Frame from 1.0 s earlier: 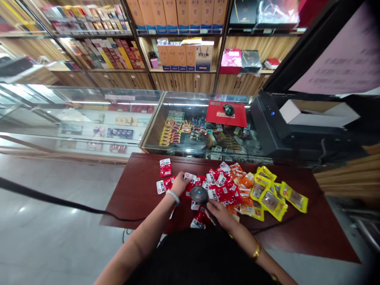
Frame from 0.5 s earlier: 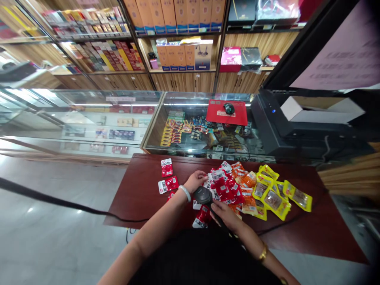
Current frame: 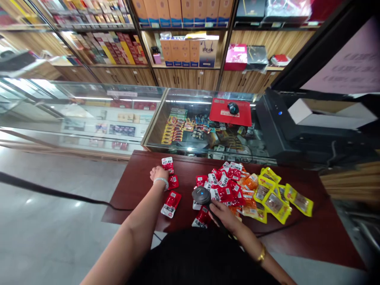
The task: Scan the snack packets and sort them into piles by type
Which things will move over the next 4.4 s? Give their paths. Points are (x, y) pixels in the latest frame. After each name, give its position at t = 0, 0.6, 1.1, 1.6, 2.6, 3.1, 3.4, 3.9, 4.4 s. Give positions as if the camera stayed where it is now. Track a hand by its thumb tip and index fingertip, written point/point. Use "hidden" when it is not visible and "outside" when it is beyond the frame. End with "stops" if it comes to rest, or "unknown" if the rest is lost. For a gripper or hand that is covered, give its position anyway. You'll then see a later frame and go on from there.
handheld barcode scanner: (202, 196) (211, 189) (210, 194) (208, 195) (221, 189) (212, 191) (201, 198) (210, 194) (224, 195)
red and white snack packet: (168, 165) (200, 171) (202, 181) hidden hidden hidden hidden hidden hidden
red and white snack packet: (171, 203) (171, 203) (171, 203) (171, 203) (171, 203) (171, 203) (175, 203) (202, 186) (217, 185)
left hand: (170, 169)/(162, 169) (196, 175)/(193, 175) (195, 179)/(195, 176) (173, 182)/(167, 179) unknown
right hand: (210, 204)/(206, 207) (219, 199)/(214, 202) (218, 202)/(214, 205) (215, 203)/(212, 206) (229, 200)/(227, 208) (220, 200)/(217, 205) (209, 206)/(206, 209) (218, 204)/(214, 206) (232, 204)/(229, 211)

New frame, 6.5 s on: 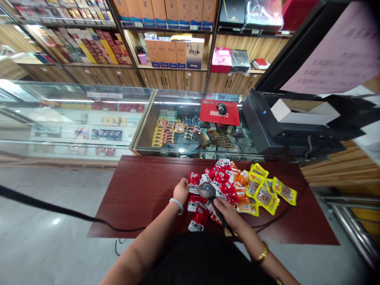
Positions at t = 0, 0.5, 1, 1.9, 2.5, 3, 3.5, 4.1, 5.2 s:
handheld barcode scanner: (207, 192) (192, 180) (186, 183) (176, 185) (195, 183) (183, 183) (172, 184) (158, 191) (185, 195)
red and white snack packet: (194, 183) (193, 189) (176, 176) (136, 174) stops
red and white snack packet: (195, 203) (195, 203) (195, 203) (195, 203) (195, 203) (194, 204) (176, 196) (154, 186) (138, 179)
left hand: (189, 185)/(188, 185) (193, 191)/(188, 187) (175, 183)/(175, 186) (135, 180)/(135, 183) (190, 198)/(187, 186) (194, 200)/(192, 191) (197, 208)/(197, 193) (146, 187)/(149, 186) (194, 211)/(192, 205)
right hand: (213, 199)/(211, 205) (198, 187)/(200, 194) (189, 190)/(188, 192) (180, 191)/(180, 192) (201, 190)/(203, 197) (188, 191)/(189, 195) (178, 192)/(178, 194) (163, 196)/(165, 197) (192, 201)/(192, 205)

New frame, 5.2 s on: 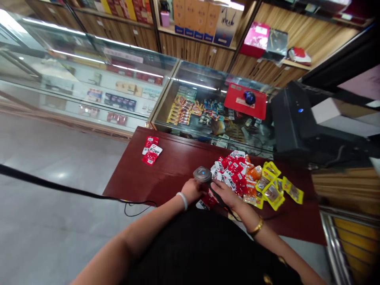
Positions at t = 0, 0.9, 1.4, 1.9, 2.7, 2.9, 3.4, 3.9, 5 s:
handheld barcode scanner: (203, 176) (186, 172) (167, 171) (213, 172) (241, 174) (239, 173) (189, 166) (174, 172) (245, 179)
red and white snack packet: (205, 200) (174, 176) (152, 169) stops
red and white snack packet: hidden hidden hidden hidden (223, 161) (223, 162) (180, 171) (150, 163) (150, 163)
left hand: (204, 192)/(202, 186) (172, 173)/(170, 174) (149, 167)/(147, 169) (205, 170)/(207, 169) (230, 169)/(228, 169) (225, 168)/(225, 168) (176, 169)/(175, 172) (143, 171)/(142, 175) (221, 177)/(218, 170)
right hand: (211, 183)/(208, 186) (193, 179)/(191, 180) (173, 178)/(173, 180) (220, 179)/(216, 185) (249, 183)/(242, 189) (247, 183)/(241, 190) (196, 172)/(193, 176) (181, 179)/(180, 181) (251, 188)/(244, 196)

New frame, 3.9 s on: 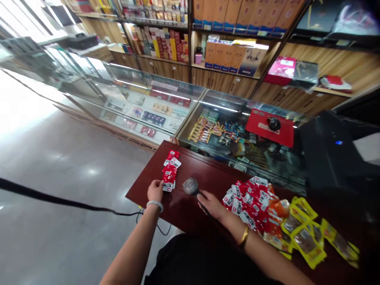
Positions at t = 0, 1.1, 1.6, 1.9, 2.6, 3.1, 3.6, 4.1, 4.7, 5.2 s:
handheld barcode scanner: (191, 187) (267, 211) (235, 192) (203, 186) (212, 183) (234, 194) (207, 194) (191, 191) (232, 198) (271, 212)
red and white snack packet: hidden (236, 192) (212, 186) (192, 186) (174, 197) stops
red and white snack packet: hidden (216, 208) (216, 208) (216, 208) (216, 208) (216, 203) (196, 196) (176, 185) (181, 183) (181, 183)
left hand: (163, 181)/(161, 184) (238, 203)/(235, 194) (212, 188)/(207, 187) (189, 188)/(185, 188) (194, 193)/(188, 188) (215, 208)/(209, 197) (195, 198)/(191, 194) (176, 187)/(171, 186) (210, 190)/(208, 186) (249, 211)/(242, 199)
right hand: (197, 195)/(195, 198) (274, 223)/(266, 232) (242, 201)/(237, 210) (209, 194)/(207, 198) (219, 192)/(217, 198) (241, 204)/(238, 213) (214, 203)/(210, 206) (197, 199)/(194, 196) (239, 209)/(233, 212) (280, 226)/(271, 232)

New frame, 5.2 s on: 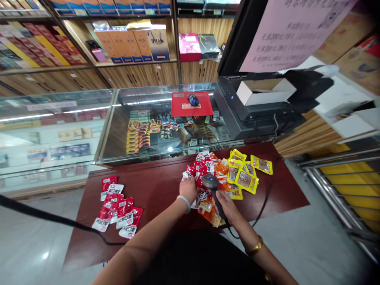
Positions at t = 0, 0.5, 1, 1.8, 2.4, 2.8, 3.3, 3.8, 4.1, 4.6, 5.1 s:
handheld barcode scanner: (210, 183) (189, 186) (142, 205) (191, 182) (209, 181) (181, 189) (139, 210) (156, 201) (190, 189) (215, 183) (180, 183)
red and white snack packet: (188, 176) (182, 185) (133, 211) stops
red and white snack packet: hidden hidden hidden hidden (202, 167) (173, 177) (117, 197) (129, 195) stops
red and white snack packet: hidden hidden hidden hidden hidden hidden hidden hidden (186, 178) (195, 171) (170, 187)
left hand: (203, 190)/(195, 182) (183, 191)/(177, 188) (133, 212)/(125, 216) (185, 177)/(186, 171) (203, 172)/(200, 169) (167, 176)/(167, 181) (116, 202)/(119, 206) (147, 192)/(146, 188) (184, 182)/(184, 178) (201, 182)/(197, 173) (172, 192)/(165, 188)
right hand: (216, 191)/(216, 198) (194, 193)/(195, 199) (148, 210)/(151, 210) (199, 189)/(197, 197) (217, 188)/(214, 197) (188, 196)/(190, 203) (146, 214)/(150, 214) (162, 208)/(165, 211) (197, 196)/(197, 203) (221, 192)/(221, 201) (186, 191)/(190, 198)

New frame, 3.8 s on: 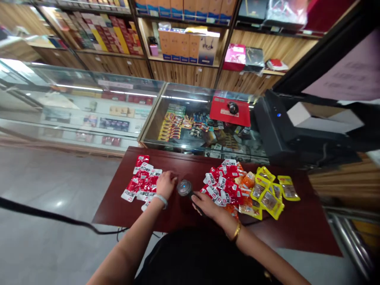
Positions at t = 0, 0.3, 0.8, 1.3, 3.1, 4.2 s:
handheld barcode scanner: (185, 188) (218, 189) (242, 191) (211, 180) hidden (155, 183)
red and white snack packet: hidden (209, 177) (219, 174) (195, 180) (147, 190) hidden
red and white snack packet: hidden hidden hidden hidden (213, 173) (145, 186)
left hand: (173, 178)/(172, 174) (207, 180)/(207, 176) (223, 186)/(221, 176) (195, 186)/(189, 180) (211, 177)/(208, 172) (148, 185)/(141, 186)
right hand: (191, 196)/(190, 200) (224, 197)/(221, 204) (248, 202)/(244, 211) (218, 189)/(217, 197) unknown

